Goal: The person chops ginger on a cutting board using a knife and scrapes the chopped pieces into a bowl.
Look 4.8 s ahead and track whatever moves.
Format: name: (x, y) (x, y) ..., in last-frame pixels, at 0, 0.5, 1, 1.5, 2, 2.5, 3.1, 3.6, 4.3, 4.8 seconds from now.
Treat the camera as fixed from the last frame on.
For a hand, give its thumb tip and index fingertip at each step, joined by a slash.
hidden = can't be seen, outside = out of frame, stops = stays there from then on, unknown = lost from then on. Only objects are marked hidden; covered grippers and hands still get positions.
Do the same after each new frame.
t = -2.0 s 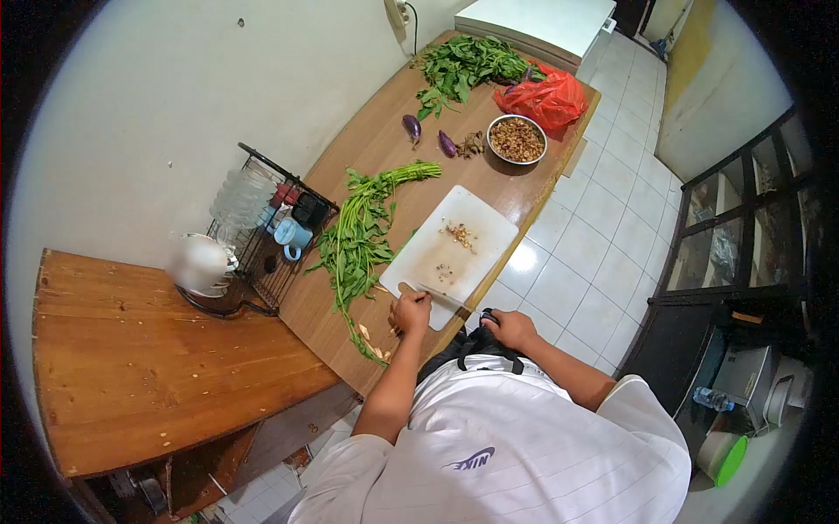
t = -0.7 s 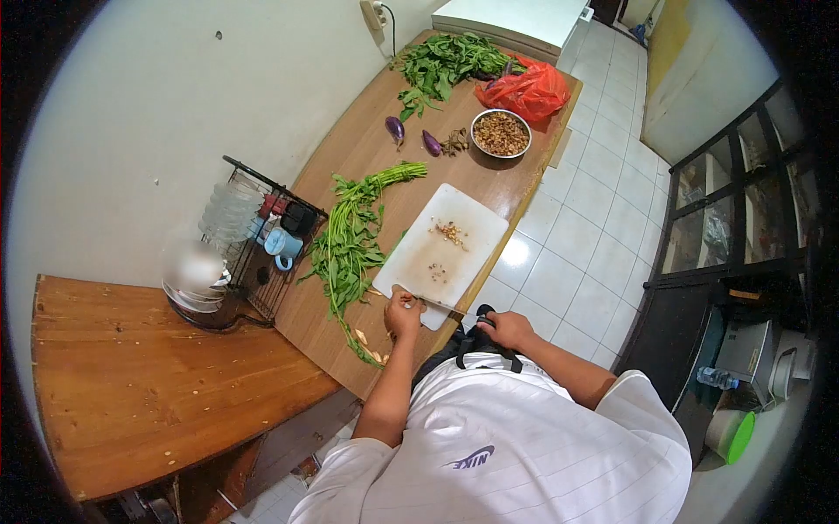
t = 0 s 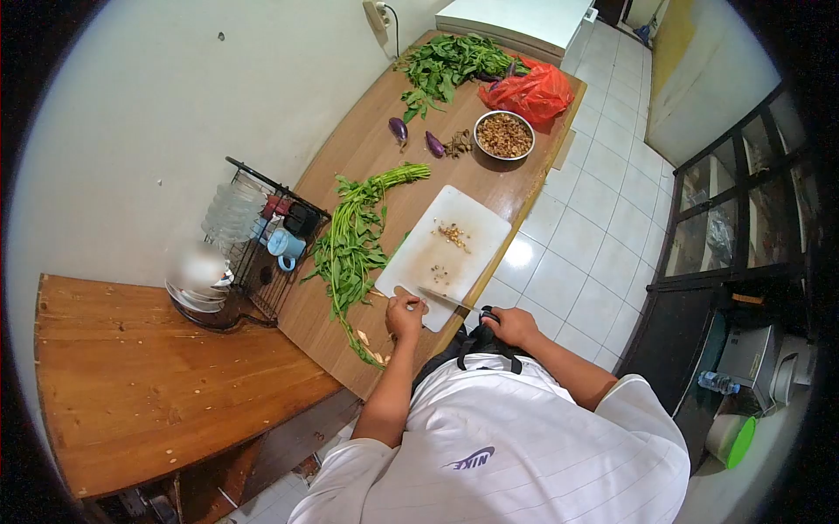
kitchen knife with black handle: (458, 303) (451, 312) (455, 306) (460, 288) (464, 285) (470, 253) (481, 257) (487, 265) (456, 276) (457, 287)
peeled ginger piece: (379, 358) (379, 358) (379, 358) (379, 358) (379, 358) hidden hidden hidden (398, 325) (407, 281)
left hand: (424, 303)/(415, 300) (411, 301)/(407, 302) (423, 288)/(422, 283) (407, 295)/(405, 293) (431, 298)/(411, 277) (424, 304)/(407, 281) (468, 248)/(429, 219) (429, 236)/(422, 237) (404, 329)/(397, 324) (420, 274)/(417, 274)
right hand: (483, 320)/(492, 317) (476, 326)/(488, 325) (479, 320)/(490, 321) (483, 303)/(493, 303) (491, 297)/(500, 297) (493, 267)/(501, 267) (499, 279)/(510, 275) (504, 290)/(517, 289) (476, 297)/(488, 301) (472, 315)/(485, 318)

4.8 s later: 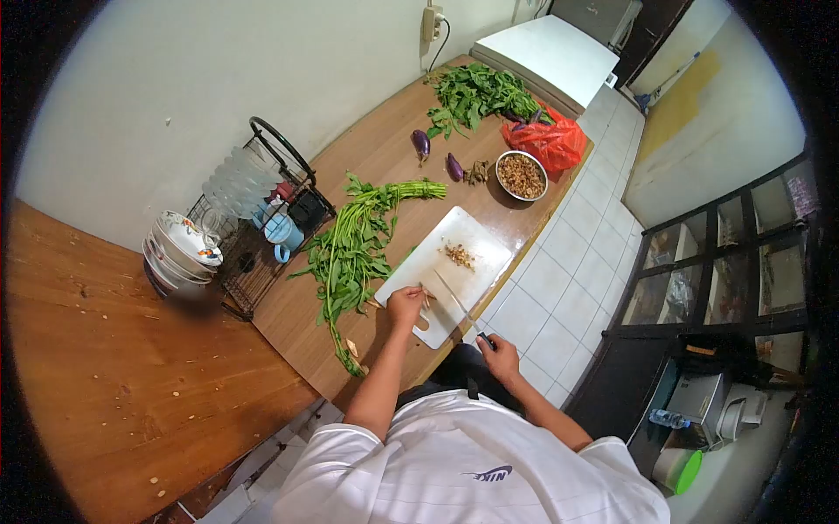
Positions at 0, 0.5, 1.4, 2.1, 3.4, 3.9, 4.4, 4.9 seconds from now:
kitchen knife with black handle: (464, 310) (459, 315) (455, 313) (446, 300) (455, 308) (460, 313) (459, 312) (446, 301)
right hand: (478, 339)/(485, 343) (472, 336)/(478, 346) (472, 334)/(478, 346) (462, 321)/(470, 323) (473, 328)/(484, 333) (478, 331)/(488, 339) (480, 330)/(490, 336) (467, 319)/(474, 321)

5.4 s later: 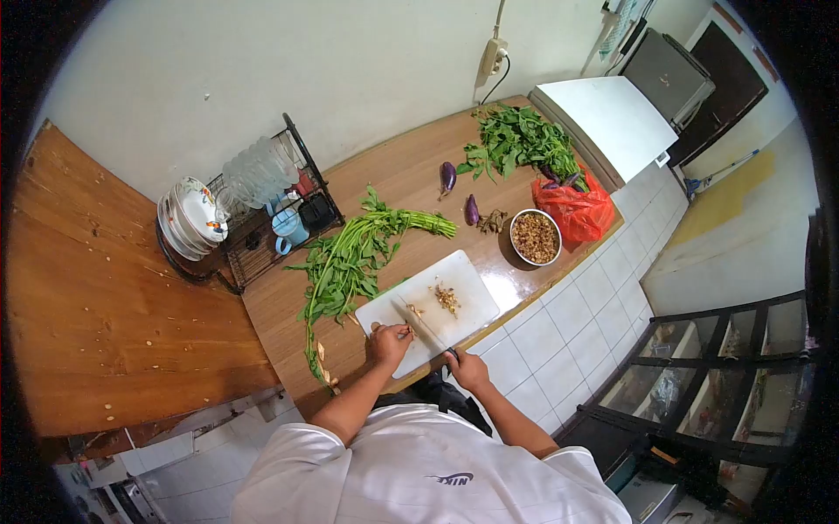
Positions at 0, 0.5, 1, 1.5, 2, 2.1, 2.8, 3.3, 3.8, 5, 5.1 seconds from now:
kitchen knife with black handle: (426, 333) (429, 351) (434, 350) (442, 338) (453, 342) (454, 345) (457, 343) (463, 336) (453, 343) stops
peeled ginger piece: (409, 330) (412, 331) (411, 333) (416, 322) (420, 321) (418, 319) (412, 305) (421, 310) (426, 315) stops
left hand: (414, 335)/(409, 328) (411, 335)/(405, 333) (412, 334)/(407, 332) (420, 328)/(415, 322) (429, 323)/(427, 315) (436, 324)/(435, 315) (414, 304)/(412, 297) (419, 311)/(419, 302) (425, 314)/(423, 310) stops
right hand: (446, 353)/(455, 358) (450, 370)/(457, 376) (455, 372)/(465, 376) (461, 362)/(469, 366) (466, 363)/(476, 361) (464, 364)/(474, 360) (476, 370)/(485, 368) (478, 362)/(486, 361) (464, 362)/(470, 365) stops

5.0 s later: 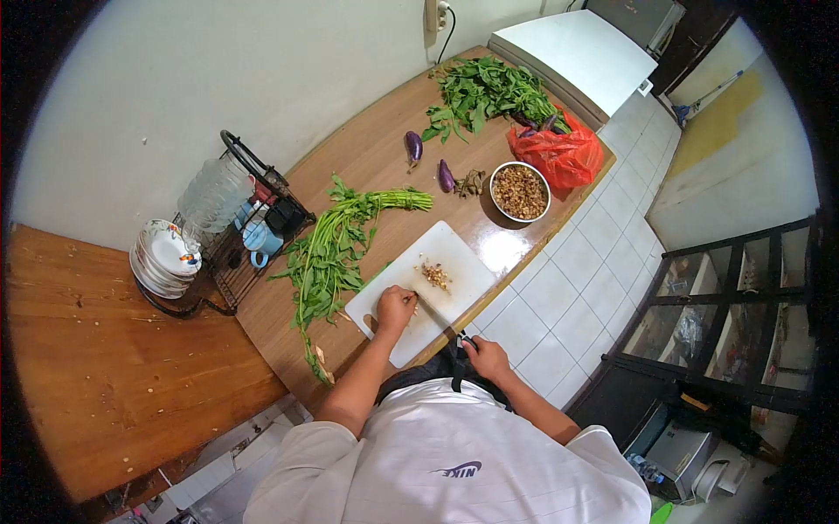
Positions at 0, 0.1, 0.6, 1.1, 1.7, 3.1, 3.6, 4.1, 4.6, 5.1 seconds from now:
kitchen knife with black handle: (447, 325) (445, 323) (437, 312) (443, 325) (442, 306) (439, 319) (440, 327) (440, 311) (436, 325) (438, 309)

